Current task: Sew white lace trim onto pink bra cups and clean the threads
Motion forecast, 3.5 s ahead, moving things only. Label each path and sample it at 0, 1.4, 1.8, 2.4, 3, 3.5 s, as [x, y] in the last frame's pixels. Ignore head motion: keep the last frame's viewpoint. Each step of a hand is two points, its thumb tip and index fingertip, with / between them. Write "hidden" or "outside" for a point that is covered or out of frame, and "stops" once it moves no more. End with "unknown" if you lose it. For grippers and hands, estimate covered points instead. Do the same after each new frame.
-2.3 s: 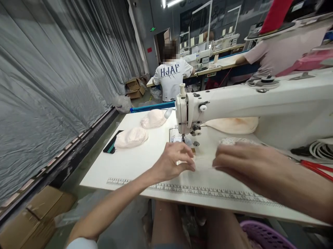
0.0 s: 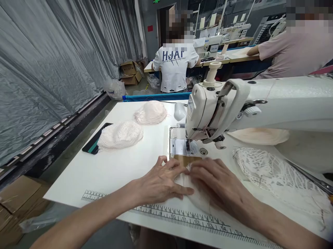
white lace bra cup: [202, 192] [201, 157] [202, 156] [203, 151] [204, 151] [205, 148]
left hand: [184, 194]/[194, 193] [186, 161]/[193, 154] [186, 159]/[194, 155] [186, 155]/[188, 159] [187, 158]/[193, 158] [185, 150]/[192, 151]
right hand: [199, 175]/[191, 173] [200, 150]/[199, 154] [199, 155]/[197, 154] [206, 166]/[193, 162] [200, 176]/[194, 164] [197, 175]/[193, 152]

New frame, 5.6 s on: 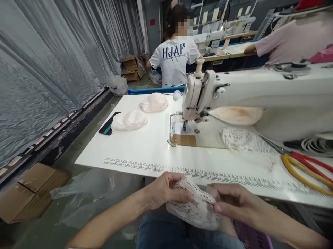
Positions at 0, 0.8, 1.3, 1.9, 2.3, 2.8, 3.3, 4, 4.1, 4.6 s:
white lace bra cup: [195, 204] [203, 236] [198, 225] [196, 221] [195, 221] [196, 225] [195, 225] [196, 226] [196, 225] [194, 217]
left hand: [194, 201]/[194, 195] [206, 238]/[201, 231] [201, 230]/[198, 226] [202, 226]/[199, 219] [200, 225]/[198, 220] [200, 228]/[198, 220] [201, 229]/[199, 222] [196, 223]/[193, 223] [194, 222]/[191, 222] [189, 207]/[188, 211]
right hand: [213, 203]/[212, 209] [204, 235]/[210, 239] [202, 224]/[204, 226] [201, 217]/[205, 220] [202, 221]/[199, 218] [201, 219]/[202, 225] [201, 219]/[201, 226] [201, 232]/[207, 238] [201, 233]/[209, 241] [192, 213]/[202, 222]

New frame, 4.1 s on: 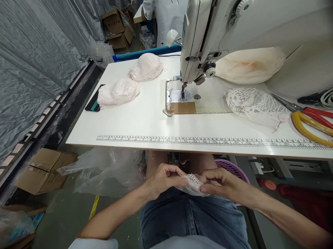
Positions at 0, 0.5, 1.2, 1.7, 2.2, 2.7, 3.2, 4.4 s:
white lace bra cup: [193, 184] [191, 178] [170, 119] [173, 106] [174, 99] [171, 93] [176, 83] [172, 90]
white lace bra cup: [253, 105] [253, 105] [253, 105] [253, 105] [253, 105] [253, 105] [253, 105] [218, 99]
left hand: [191, 182]/[188, 182] [186, 170]/[185, 174] [183, 104]/[180, 105] [177, 89]/[176, 96] [177, 105]/[183, 97] [181, 96]/[180, 99] [186, 97]/[192, 99] [186, 99]/[187, 99]
right hand: [198, 189]/[204, 194] [189, 175]/[199, 181] [204, 103]/[188, 107] [200, 103]/[185, 106] [198, 104]/[183, 107] [194, 105]/[183, 106] [196, 106]/[191, 106] [198, 94]/[189, 97]

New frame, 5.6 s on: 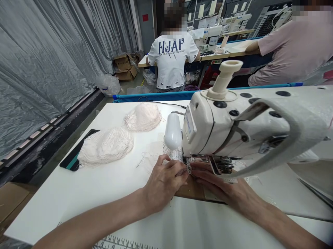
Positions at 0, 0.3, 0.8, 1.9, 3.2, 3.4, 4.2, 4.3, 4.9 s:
left hand: [186, 175]/[189, 175] [186, 175]/[189, 175] [186, 176]/[188, 175] [190, 180]/[190, 174] [189, 179]/[190, 175] [186, 175]/[189, 175] [187, 176]/[191, 174] [187, 175]/[192, 174] [190, 180]/[189, 176]
right hand: [203, 180]/[199, 187] [204, 180]/[197, 184] [202, 179]/[192, 177] [201, 178]/[196, 177] [207, 179]/[200, 179] [204, 179]/[199, 181] [204, 178]/[204, 187] [203, 178]/[204, 189] [201, 178]/[194, 177]

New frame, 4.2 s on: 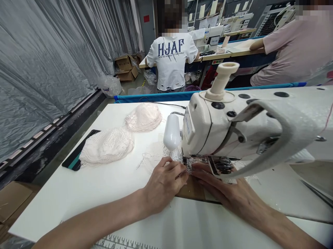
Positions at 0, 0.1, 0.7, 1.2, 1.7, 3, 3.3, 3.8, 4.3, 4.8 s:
white lace bra cup: [225, 166] [225, 166] [225, 166] [225, 166] [225, 166] [228, 170] [229, 172] [230, 173] [231, 171] [232, 170]
left hand: [187, 176]/[191, 175] [187, 175]/[192, 175] [190, 180]/[189, 176] [191, 181]/[190, 176] [191, 182]/[189, 176] [186, 180]/[183, 179] [171, 180]/[170, 188] [184, 181]/[184, 183] [183, 175]/[182, 182] [181, 176]/[181, 182]
right hand: [204, 179]/[204, 188] [203, 179]/[204, 189] [201, 178]/[194, 177] [201, 180]/[192, 174] [201, 179]/[191, 174] [198, 191]/[188, 180] [197, 190]/[188, 180] [198, 189]/[188, 180] [203, 188]/[191, 181] [205, 186]/[191, 182]

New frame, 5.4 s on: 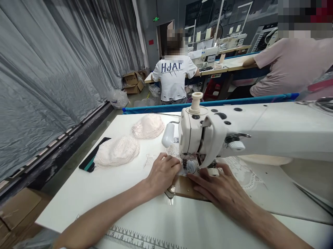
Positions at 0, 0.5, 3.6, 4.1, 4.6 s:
white lace bra cup: [169, 154] [170, 199] hidden hidden hidden
white lace bra cup: [229, 168] [227, 170] [227, 170] [211, 201] outside
left hand: [174, 166]/[181, 167] [176, 184]/[173, 182] unknown
right hand: [199, 181]/[189, 174] [191, 206]/[187, 185] outside outside/[194, 235] unknown

